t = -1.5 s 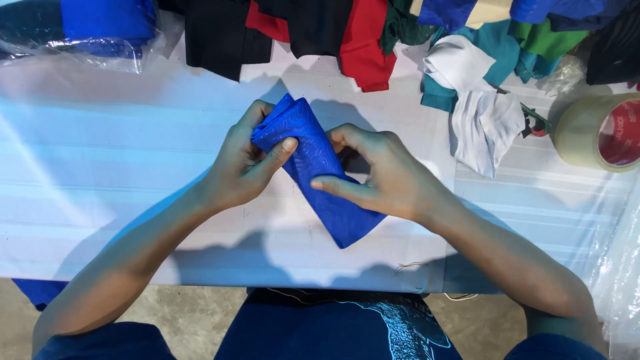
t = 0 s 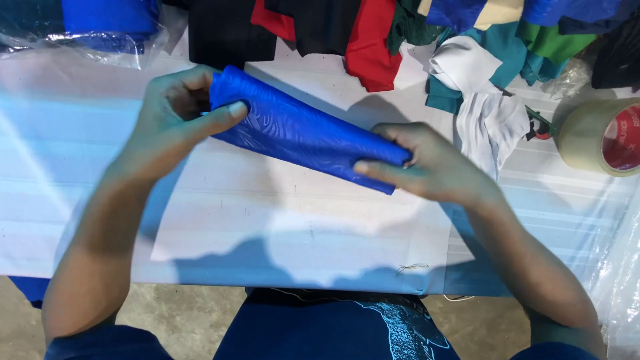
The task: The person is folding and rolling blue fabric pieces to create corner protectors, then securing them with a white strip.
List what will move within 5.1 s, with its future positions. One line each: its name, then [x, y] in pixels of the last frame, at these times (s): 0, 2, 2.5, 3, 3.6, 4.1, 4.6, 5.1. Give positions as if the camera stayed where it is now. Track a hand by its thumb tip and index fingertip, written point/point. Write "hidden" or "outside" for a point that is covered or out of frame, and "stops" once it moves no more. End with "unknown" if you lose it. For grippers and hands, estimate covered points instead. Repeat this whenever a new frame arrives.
blue patterned fabric piece: [308, 135] [325, 146] [308, 97] [295, 85] stops
blue patterned fabric piece: [560, 9] hidden hidden [511, 164] [355, 184] [353, 180] [360, 155] [356, 190]
left hand: [242, 113]/[235, 104] [306, 157]/[292, 124] [287, 102]/[288, 61] [347, 257]/[388, 117] [322, 181]/[294, 153] [303, 180]/[306, 176] [330, 117]/[340, 72] [284, 209]/[321, 194]

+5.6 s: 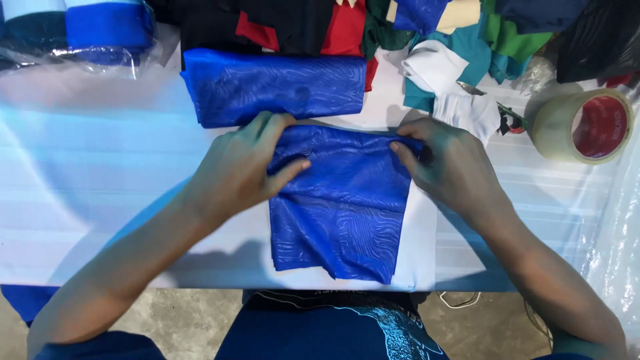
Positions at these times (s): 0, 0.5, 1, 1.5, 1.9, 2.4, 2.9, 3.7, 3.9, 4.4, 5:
blue patterned fabric piece: [340, 200] [339, 195] [327, 200] [335, 190] [328, 198] [313, 206] [322, 195] [350, 197] [354, 198] [338, 197] [306, 183]
left hand: [309, 164]/[294, 124] [286, 220]/[270, 200] [272, 219]/[259, 196] [275, 237]/[228, 181] [258, 168]/[237, 141] [251, 153]/[238, 120] [225, 147]/[196, 108] [205, 141]/[209, 120] [217, 140]/[207, 132] [192, 136]/[184, 129] [106, 112]/[98, 97]
right hand: [395, 149]/[400, 131] [360, 274]/[376, 232] [377, 186]/[384, 153] [352, 135]/[355, 119] [392, 200]/[392, 202] [349, 207]/[313, 196] [446, 233]/[455, 215] [505, 244]/[512, 226] [453, 219]/[467, 195] [447, 176]/[440, 165] [528, 147]/[523, 153]

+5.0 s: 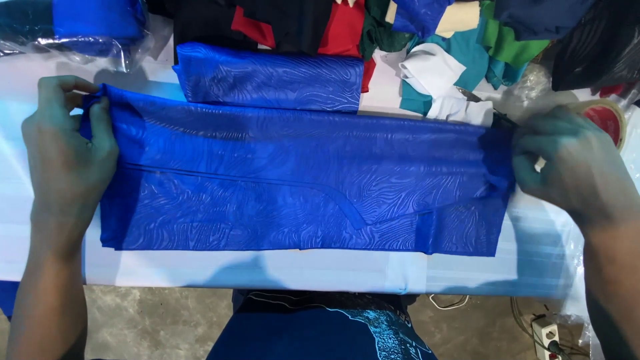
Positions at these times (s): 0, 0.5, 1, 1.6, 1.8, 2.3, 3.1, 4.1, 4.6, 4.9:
blue patterned fabric piece: [303, 180] [302, 179] [303, 179] [305, 179] [305, 180] [302, 191] [306, 178] [287, 167] [286, 165] [285, 162]
left hand: [97, 101]/[89, 85] [167, 109]/[147, 80] [180, 125]/[168, 104] [172, 143]/[155, 109] [143, 155]/[127, 126] [109, 143]/[102, 127] [105, 106]/[89, 94] [442, 177]/[450, 170] [433, 116]/[453, 114] [457, 147]/[494, 141]
right hand: [526, 151]/[520, 157] [470, 150]/[478, 127] [461, 142]/[464, 129] [466, 160]/[474, 135] [480, 181]/[484, 158] [508, 190]/[520, 176] [501, 159]/[533, 143] [463, 192]/[471, 187] [450, 213]/[472, 216] [447, 220]/[467, 200]

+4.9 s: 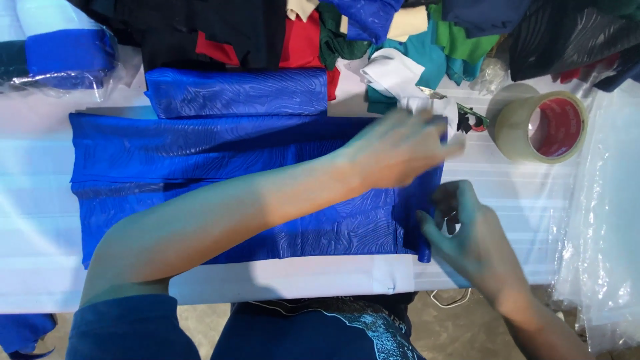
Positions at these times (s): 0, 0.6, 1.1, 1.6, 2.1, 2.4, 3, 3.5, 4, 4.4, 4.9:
blue patterned fabric piece: [258, 180] [241, 184] [234, 184] [235, 186] [229, 185] [220, 185] [198, 189] [207, 191] [238, 199] [218, 199] [221, 198]
left hand: [421, 149]/[454, 141] [390, 146]/[383, 155] [368, 120]/[373, 115] [392, 132]/[383, 120] [415, 144]/[394, 102] [363, 143]/[381, 98] [285, 177]/[306, 158] [325, 260]/[308, 267] [350, 277]/[338, 270] [292, 228]/[269, 190] [288, 243]/[250, 217]
right hand: [420, 221]/[438, 200] [367, 256]/[384, 238] [376, 211]/[400, 204] [380, 212]/[396, 205] [370, 213]/[390, 203] [350, 218]/[375, 213] [339, 165]/[342, 152] [323, 141]/[346, 147] [345, 139]/[369, 116] [260, 136]/[276, 109] [269, 145]/[266, 114]

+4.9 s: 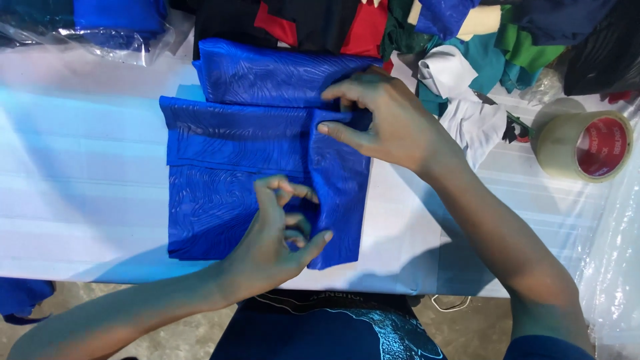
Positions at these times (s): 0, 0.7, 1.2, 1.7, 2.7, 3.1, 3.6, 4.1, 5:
blue patterned fabric piece: [265, 180] [266, 182] [275, 189] [273, 192] [363, 208] [365, 190] [363, 197] [358, 196] [357, 180]
left hand: [329, 233]/[294, 204] [307, 260]/[296, 240] [296, 155]/[290, 132] [329, 122]/[341, 114] [312, 144]/[321, 125] [304, 141]/[312, 123] [292, 174]/[293, 181] [311, 164]/[314, 147] [308, 168]/[322, 126]
right hand: [323, 131]/[322, 98] [315, 138]/[321, 116] [345, 202]/[372, 200] [353, 226]/[375, 231] [429, 159]/[438, 139] [435, 152]/[444, 133] [403, 236]/[415, 219] [413, 172]/[415, 154] [402, 188]/[415, 128]

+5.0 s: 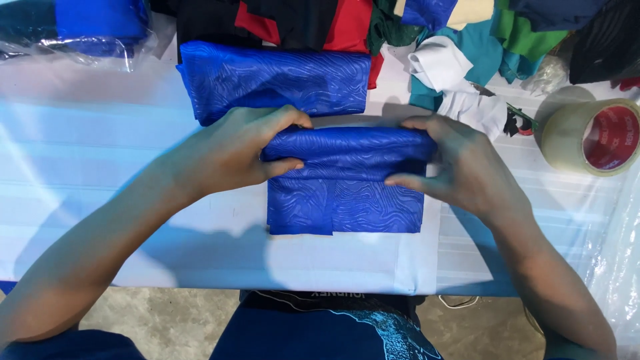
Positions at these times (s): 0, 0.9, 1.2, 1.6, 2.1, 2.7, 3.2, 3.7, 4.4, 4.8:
blue patterned fabric piece: [274, 80] [274, 80] [274, 80] [274, 80] [274, 80] [274, 80] [274, 80] [274, 98] [288, 126] [258, 86]
blue patterned fabric piece: [346, 180] [347, 184] [344, 192] [346, 194] [350, 202] [341, 202] [332, 201] [332, 201] [337, 210] [339, 178]
left hand: [296, 169]/[308, 125] [265, 189]/[286, 182] [270, 229]/[285, 218] [340, 221]/[341, 169] [314, 218]/[324, 168] [336, 240]/[337, 161] [311, 204]/[316, 167] [272, 135]/[244, 71] [281, 161]/[282, 112] [212, 103]/[262, 67]
right hand: [394, 187]/[406, 124] [428, 156]/[409, 156] [425, 192]/[410, 185] [359, 200]/[357, 165] [387, 215]/[395, 191] [329, 235]/[342, 175] [331, 211]/[339, 162] [315, 218]/[318, 192] [320, 232]/[331, 214] [325, 183]/[342, 173]

